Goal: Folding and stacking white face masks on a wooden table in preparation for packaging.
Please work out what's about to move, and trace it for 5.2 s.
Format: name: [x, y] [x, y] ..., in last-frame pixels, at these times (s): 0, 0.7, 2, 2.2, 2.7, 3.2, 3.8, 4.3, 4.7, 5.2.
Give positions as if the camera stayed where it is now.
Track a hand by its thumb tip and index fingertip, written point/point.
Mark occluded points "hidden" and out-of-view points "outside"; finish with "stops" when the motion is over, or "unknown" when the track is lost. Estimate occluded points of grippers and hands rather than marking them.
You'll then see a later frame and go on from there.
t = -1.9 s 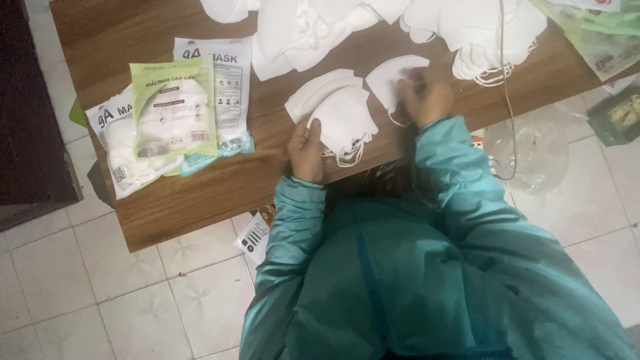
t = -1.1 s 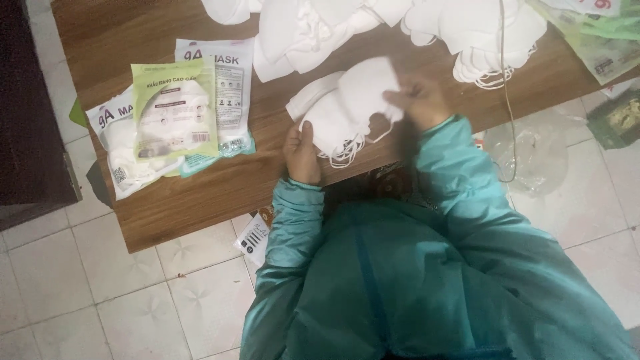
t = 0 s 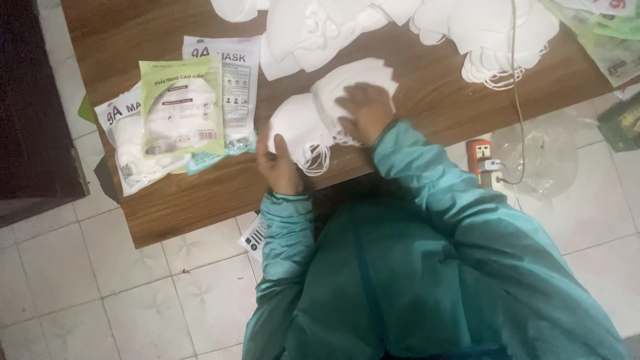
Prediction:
stack of folded white masks: [302, 128] [336, 123] [335, 125] [336, 127] [338, 135] [338, 129] [340, 129] [342, 129] [342, 135] [347, 134]
pile of folded white masks: [355, 92] [402, 65] [397, 63] stops
folded white mask: hidden hidden [405, 71] [381, 99] [340, 128] [337, 123] [340, 124] [342, 124] hidden hidden
folded white mask: hidden hidden hidden hidden hidden hidden [405, 67] [403, 83] [354, 132] [349, 130]
left hand: [280, 133]/[265, 124] [319, 129]/[320, 119] [320, 129]/[321, 121] [321, 129]/[320, 120] [321, 126]/[321, 122] [317, 128]/[305, 113] [318, 129]/[322, 120] [320, 130]/[322, 121] [318, 130]/[324, 122] [324, 131]/[321, 125]
right hand: [341, 119]/[335, 101] [405, 64]/[422, 28] [410, 52]/[418, 44] [384, 75]/[387, 64] [333, 110]/[337, 102] [401, 73]/[407, 45] [401, 73]/[410, 55] [403, 67]/[404, 58] [350, 115]/[350, 107] [386, 70]/[385, 83]

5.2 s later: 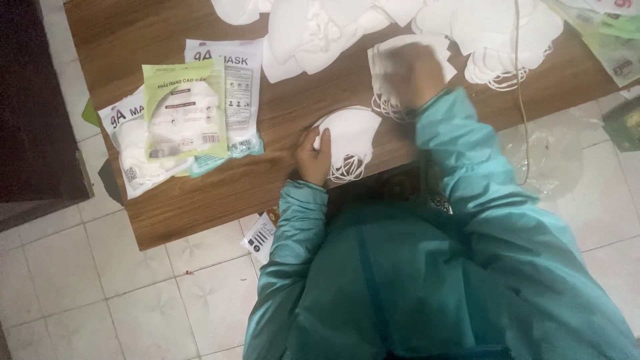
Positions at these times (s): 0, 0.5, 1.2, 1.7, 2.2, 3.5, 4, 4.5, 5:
folded white mask: hidden [408, 69] [352, 131] [349, 132] [352, 131] hidden hidden hidden hidden
folded white mask: hidden hidden hidden hidden [408, 68] [355, 130] stops
right hand: [388, 72]/[388, 85] [403, 79]/[412, 50] [350, 115]/[350, 107] [352, 100]/[347, 92] [402, 78]/[412, 52] [356, 108]/[358, 100] [343, 115]/[343, 106] [397, 76]/[416, 31] [397, 78]/[416, 38]

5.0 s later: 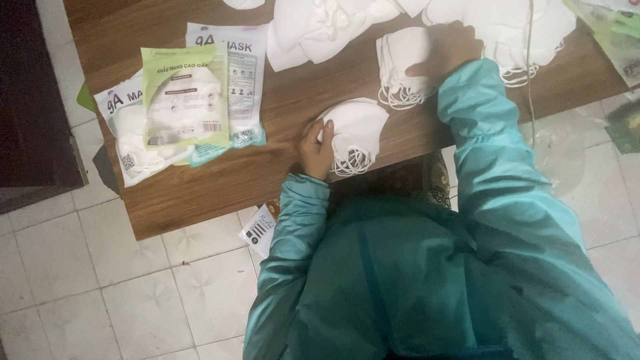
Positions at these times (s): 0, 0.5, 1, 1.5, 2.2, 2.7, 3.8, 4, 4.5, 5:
folded white mask: hidden hidden hidden hidden [413, 56] [388, 99] [353, 126] [356, 126] [365, 116] [352, 129]
right hand: [406, 72]/[426, 31] [402, 71]/[439, 43] [401, 73]/[430, 39] [403, 72]/[435, 44] [404, 73]/[432, 31] [385, 95]/[381, 66] [344, 117]/[353, 109] [356, 111]/[359, 103] [364, 106]/[365, 95] [351, 121]/[353, 109]

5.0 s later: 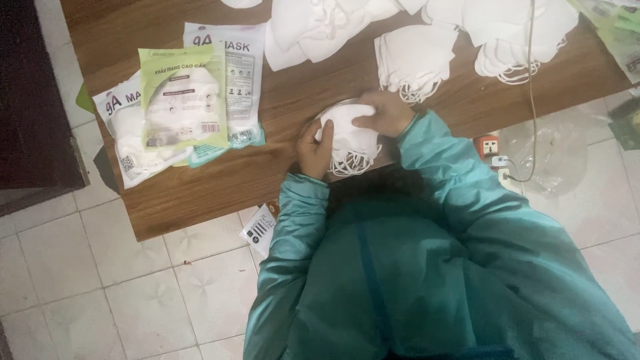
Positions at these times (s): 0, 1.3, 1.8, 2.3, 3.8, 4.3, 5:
pile of folded white masks: [414, 58] [414, 58] [414, 58] [401, 67] [410, 59] stops
folded white mask: hidden hidden [405, 55] [405, 57] [363, 125] [358, 133] [356, 124]
right hand: [351, 119]/[352, 107] [395, 71]/[414, 19] [394, 72]/[414, 29] [399, 67]/[417, 43] [351, 116]/[358, 107] [342, 130]/[350, 119] [396, 70]/[395, 63]

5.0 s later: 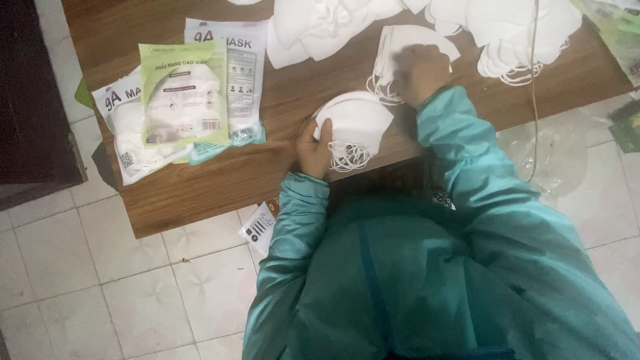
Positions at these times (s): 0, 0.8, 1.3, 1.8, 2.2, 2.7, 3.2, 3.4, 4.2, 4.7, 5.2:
stack of folded white masks: [353, 124] [355, 125] [355, 124] [355, 123] [355, 123] [352, 130] [356, 130] [357, 129] [358, 128] [350, 127] [356, 149]
pile of folded white masks: [412, 55] [424, 77] [424, 77] [433, 80] stops
folded white mask: hidden hidden hidden [426, 69] [425, 60] [366, 110] [359, 127] [362, 125] [362, 124] hidden hidden
folded white mask: hidden hidden hidden hidden hidden hidden hidden hidden [425, 73] [406, 91] [364, 119]
left hand: [327, 121]/[327, 114] [329, 121]/[329, 114] [329, 123]/[327, 113] [329, 122]/[328, 113] [329, 122]/[328, 112] [331, 124]/[333, 117] [329, 123]/[331, 118] [330, 124]/[329, 115] [331, 125]/[330, 118] [321, 119]/[329, 110] [327, 123]/[341, 116]
right hand: [400, 69]/[398, 61] [415, 76]/[441, 26] [432, 61]/[450, 22] [432, 60]/[439, 40] [439, 44]/[452, 35] [367, 101]/[374, 78] [357, 106]/[362, 92] [422, 54]/[426, 54] [442, 56]/[440, 37] [426, 59]/[428, 54] [373, 95]/[375, 88]

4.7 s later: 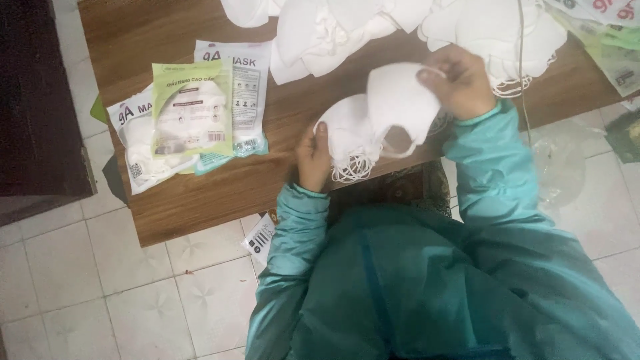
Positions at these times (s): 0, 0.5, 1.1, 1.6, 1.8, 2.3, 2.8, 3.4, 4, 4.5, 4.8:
stack of folded white masks: [350, 135] [355, 155] [355, 155] [349, 142] [346, 145] [424, 73] [422, 69] [433, 75] stops
folded white mask: [402, 100] [363, 127] [319, 124] [294, 135] [294, 138] [327, 143] [338, 139] [349, 141] stops
left hand: [322, 127]/[330, 119] [327, 130]/[341, 124] [285, 128]/[296, 122] [259, 141]/[270, 134] [259, 141]/[268, 135] [296, 139]/[305, 134] [314, 135]/[320, 130] [313, 137]/[320, 134] [316, 138]/[321, 133] [319, 140]/[325, 145] [321, 140]/[325, 136]
right hand: [420, 70]/[422, 66] [371, 105]/[373, 98] [354, 123]/[358, 100] [341, 140]/[346, 101] [340, 145]/[347, 113] [443, 64]/[452, 33] [451, 45]/[453, 44] [370, 117]/[371, 113] [373, 117]/[373, 114] [364, 116]/[365, 116] [366, 116]/[366, 115]

